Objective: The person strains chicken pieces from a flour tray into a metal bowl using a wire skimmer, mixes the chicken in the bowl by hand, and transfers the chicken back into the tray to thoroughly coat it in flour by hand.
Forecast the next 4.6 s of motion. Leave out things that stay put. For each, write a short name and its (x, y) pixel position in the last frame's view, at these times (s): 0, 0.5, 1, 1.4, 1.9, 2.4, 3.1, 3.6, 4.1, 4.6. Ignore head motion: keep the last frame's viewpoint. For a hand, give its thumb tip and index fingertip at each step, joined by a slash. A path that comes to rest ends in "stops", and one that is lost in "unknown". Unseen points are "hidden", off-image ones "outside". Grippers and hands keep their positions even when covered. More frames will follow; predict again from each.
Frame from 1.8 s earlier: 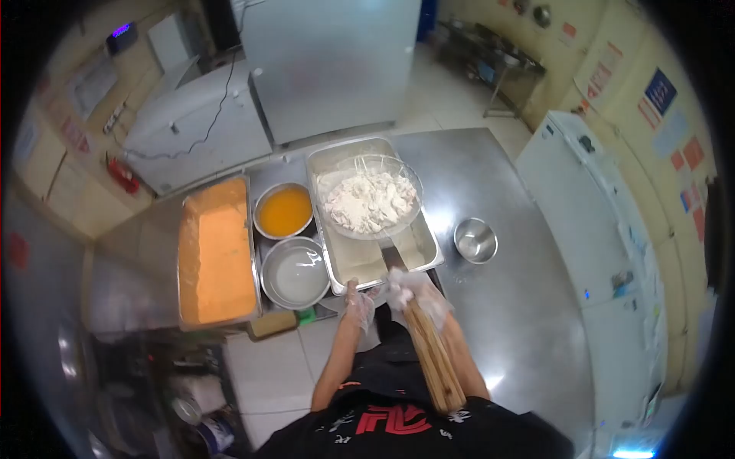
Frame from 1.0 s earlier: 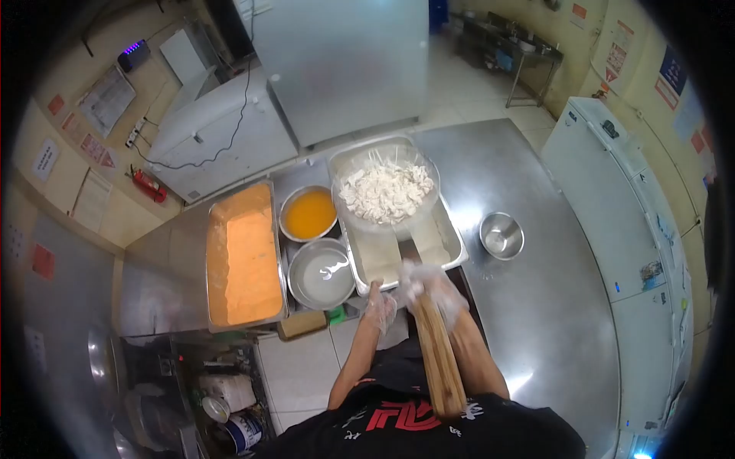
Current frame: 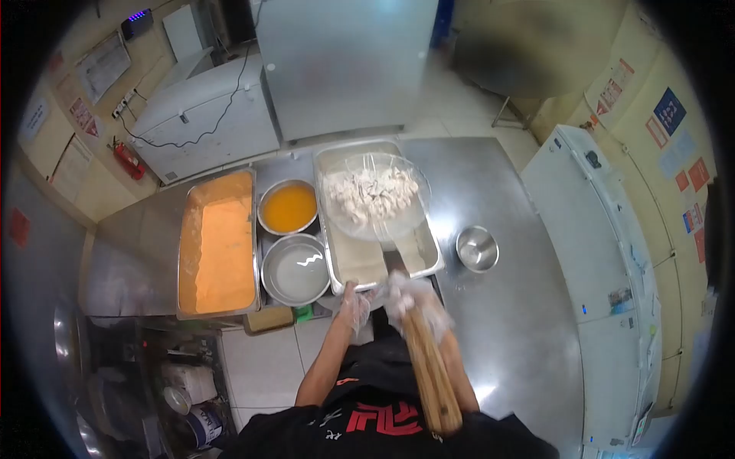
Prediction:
wire skimmer with wooden handle: (389, 247) (386, 240) (382, 235) (382, 244) (393, 254) (393, 256) (385, 238) (393, 254) (406, 258) (407, 250)
heap of floured chicken pieces: (370, 193) (374, 188) (368, 195) (368, 203) (374, 201) (368, 204) (374, 209) (375, 207) (402, 205) (389, 195)
left hand: (356, 280)/(364, 276) (354, 278)/(366, 281) (360, 282)/(369, 280) (355, 286)/(366, 285) (353, 273)/(369, 273) (352, 281)/(359, 276) (359, 282)/(377, 282) (342, 287)/(360, 293) (480, 236)/(481, 234) (472, 229)/(466, 227)
right hand: (396, 273)/(391, 278) (391, 271)/(382, 274) (391, 272)/(379, 269) (390, 273)/(390, 279) (390, 282)/(386, 278) (401, 286)/(394, 289) (400, 288)/(399, 293) (407, 297)/(403, 298) (419, 296)/(419, 293) (431, 278)/(429, 281)

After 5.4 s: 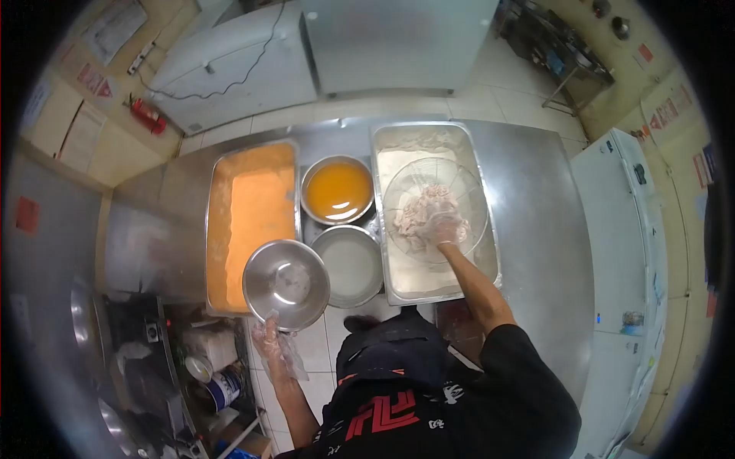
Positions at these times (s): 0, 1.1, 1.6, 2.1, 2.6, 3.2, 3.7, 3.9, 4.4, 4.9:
small steel bowl: (286, 285) (406, 237) (334, 289) (338, 295) (347, 281) (424, 235) (388, 248) (360, 257) (366, 270) (344, 278)
heap of floured chicken pieces: (425, 216) (410, 239) (339, 285) (342, 292) (348, 280) (414, 236) (387, 247) (359, 256) (361, 269) (344, 276)
left hand: (275, 314)/(273, 310) (395, 267)/(391, 265) (330, 321)/(323, 320) (324, 325)/(324, 324) (331, 309)/(330, 304) (406, 257)/(407, 253) (373, 277)/(373, 276) (349, 289)/(342, 288) (356, 299)/(351, 297) (336, 306)/(331, 307)
right hand: (419, 229)/(436, 204) (446, 193)/(438, 183) (420, 225)/(416, 213) (420, 237)/(425, 221) (431, 228)/(437, 224) (421, 234)/(419, 224) (427, 228)/(424, 207) (411, 269)/(409, 241) (385, 266)/(375, 256) (421, 239)/(420, 220)

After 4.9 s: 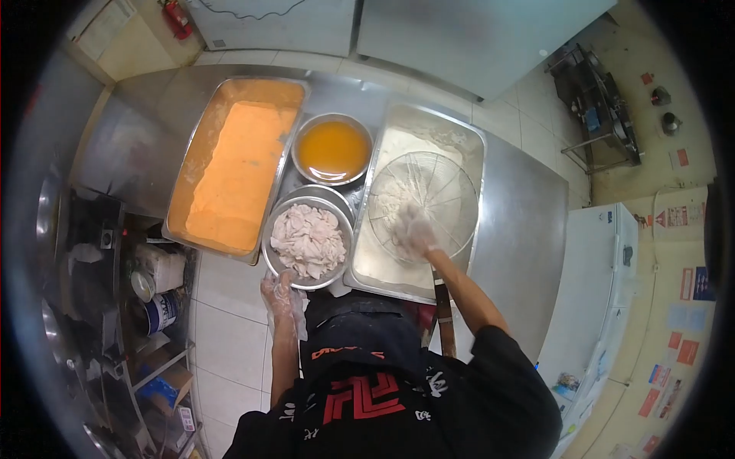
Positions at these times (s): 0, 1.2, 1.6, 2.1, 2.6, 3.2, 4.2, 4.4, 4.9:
wire skimmer with wooden handle: (436, 273) (436, 273) (436, 273) (436, 273) (448, 276) (452, 230) (435, 224) stops
small steel bowl: (308, 242) (365, 243) (352, 254) (336, 265) (312, 281) (307, 298) (299, 332) (346, 373) (433, 408)
heap of floured chicken pieces: (308, 240) (365, 242) (354, 253) (337, 264) (312, 280) (309, 297) (298, 332) (343, 374) (434, 409)
left hand: (290, 268)/(285, 267) (335, 265)/(331, 262) (331, 278)/(326, 272) (312, 279)/(312, 276) (288, 293)/(289, 283) (279, 309)/(279, 298) (275, 328)/(286, 315) (327, 366)/(348, 350) (421, 404)/(430, 392)
right hand: (398, 228)/(404, 209) (393, 244)/(389, 202) (423, 242)/(423, 241) (425, 261)/(436, 259) (425, 361)/(430, 363) (431, 306)/(441, 302) (336, 348)/(347, 330) (374, 401)/(385, 384) (426, 420)/(439, 417)

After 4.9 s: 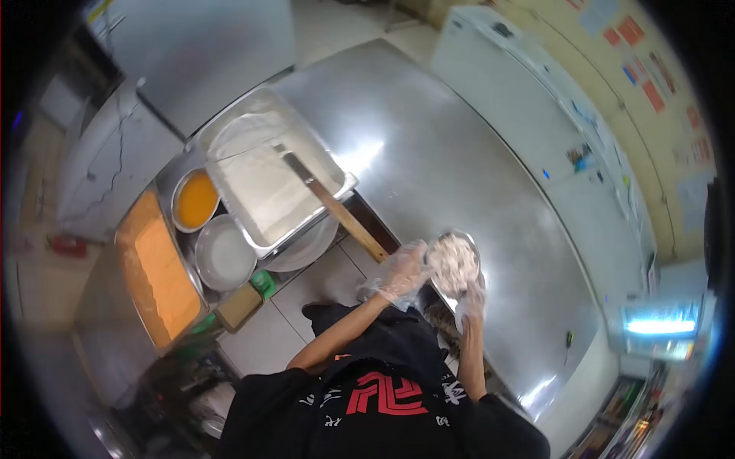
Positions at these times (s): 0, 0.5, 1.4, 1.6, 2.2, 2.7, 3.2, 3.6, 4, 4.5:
small steel bowl: (452, 263) (473, 243) (456, 245) (426, 273) (278, 319) (257, 309) (258, 309) (257, 309) (261, 306) (256, 309)
heap of floured chicken pieces: (452, 262) (481, 243) (456, 246) (429, 273) (286, 314) (264, 302) stops
left hand: (433, 268)/(428, 252) (475, 286)/(470, 273) (439, 259)/(432, 256) (413, 276)/(410, 273) (280, 337)/(286, 329) (262, 328)/(266, 319) (260, 328)/(266, 320) (259, 328)/(265, 318) stops
right hand: (468, 280)/(476, 266) (490, 254)/(512, 254) (502, 258)/(500, 250) (500, 247)/(497, 236) (238, 266)/(235, 266) (226, 288)/(227, 293) (239, 250)/(239, 248) (225, 312)/(222, 320) (244, 254)/(240, 254) (221, 277)/(214, 278)

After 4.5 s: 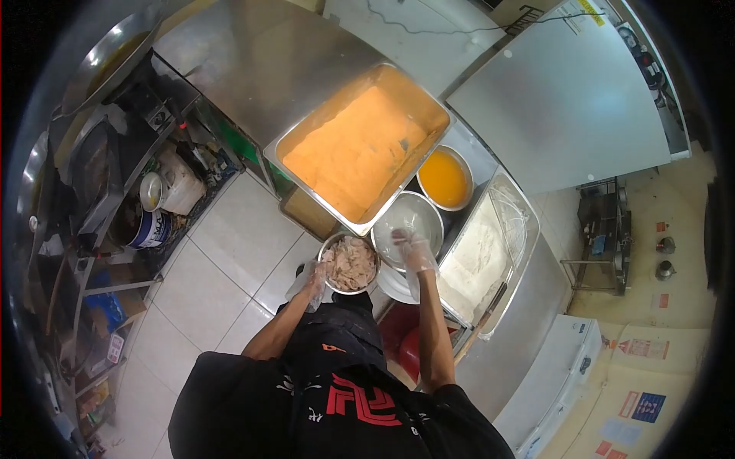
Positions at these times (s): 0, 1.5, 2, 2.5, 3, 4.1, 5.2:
small steel bowl: (349, 263) (342, 296) (340, 294) (343, 292) (351, 288) (289, 318) (314, 319)
heap of floured chicken pieces: (350, 263) (333, 290) (335, 292) (338, 289) (348, 284) (290, 318) (315, 318)
single chicken strip: hidden hidden hidden hidden hidden (332, 259) (322, 296)
left hand: (324, 264)/(330, 260) (307, 291)/(320, 299) (304, 288)/(315, 293) (320, 292)/(316, 284) (323, 286)/(323, 280) (275, 326)/(275, 323) (295, 329)/(296, 328)
right hand: (401, 243)/(395, 232) (337, 301)/(350, 278) (344, 296)/(354, 269) (344, 287)/(346, 274) (375, 283)/(377, 270) (339, 291)/(340, 290) (337, 304)/(338, 296)

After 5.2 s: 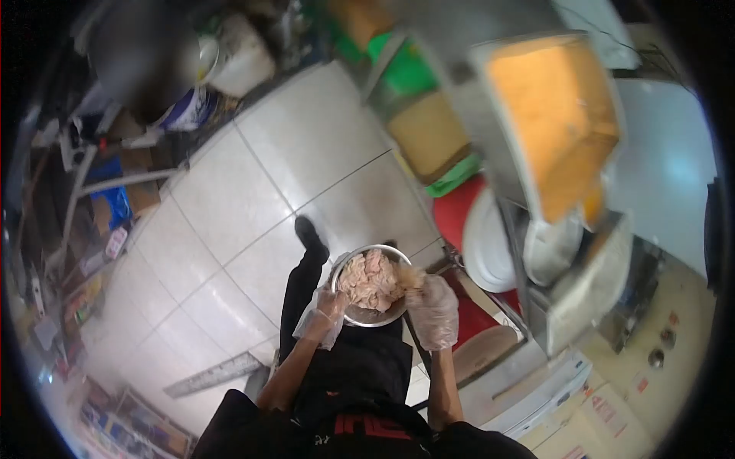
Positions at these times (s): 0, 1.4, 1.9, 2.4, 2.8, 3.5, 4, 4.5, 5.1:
small steel bowl: (372, 286) (581, 282) (576, 294) (568, 289) (571, 282) (586, 303) (577, 292) (578, 298) (588, 305)
heap of floured chicken pieces: (370, 281) (596, 290) (576, 290) (584, 301) (584, 287) (588, 301) (593, 300) (569, 296) (595, 305)
left hand: (341, 291)/(342, 287) (571, 277)/(566, 264) (564, 287)/(556, 287) (555, 278)/(555, 270) (557, 276)/(556, 272) (571, 302)/(589, 285) (560, 295)/(570, 271) (566, 296)/(576, 273) (574, 308)/(578, 286)
right hand: (419, 287)/(424, 277) (603, 323)/(623, 307) (578, 298)/(573, 293) (600, 334)/(617, 307) (597, 304)/(606, 291) (588, 314)/(592, 297) (606, 328)/(620, 308) (571, 295)/(566, 285) (603, 317)/(609, 305)

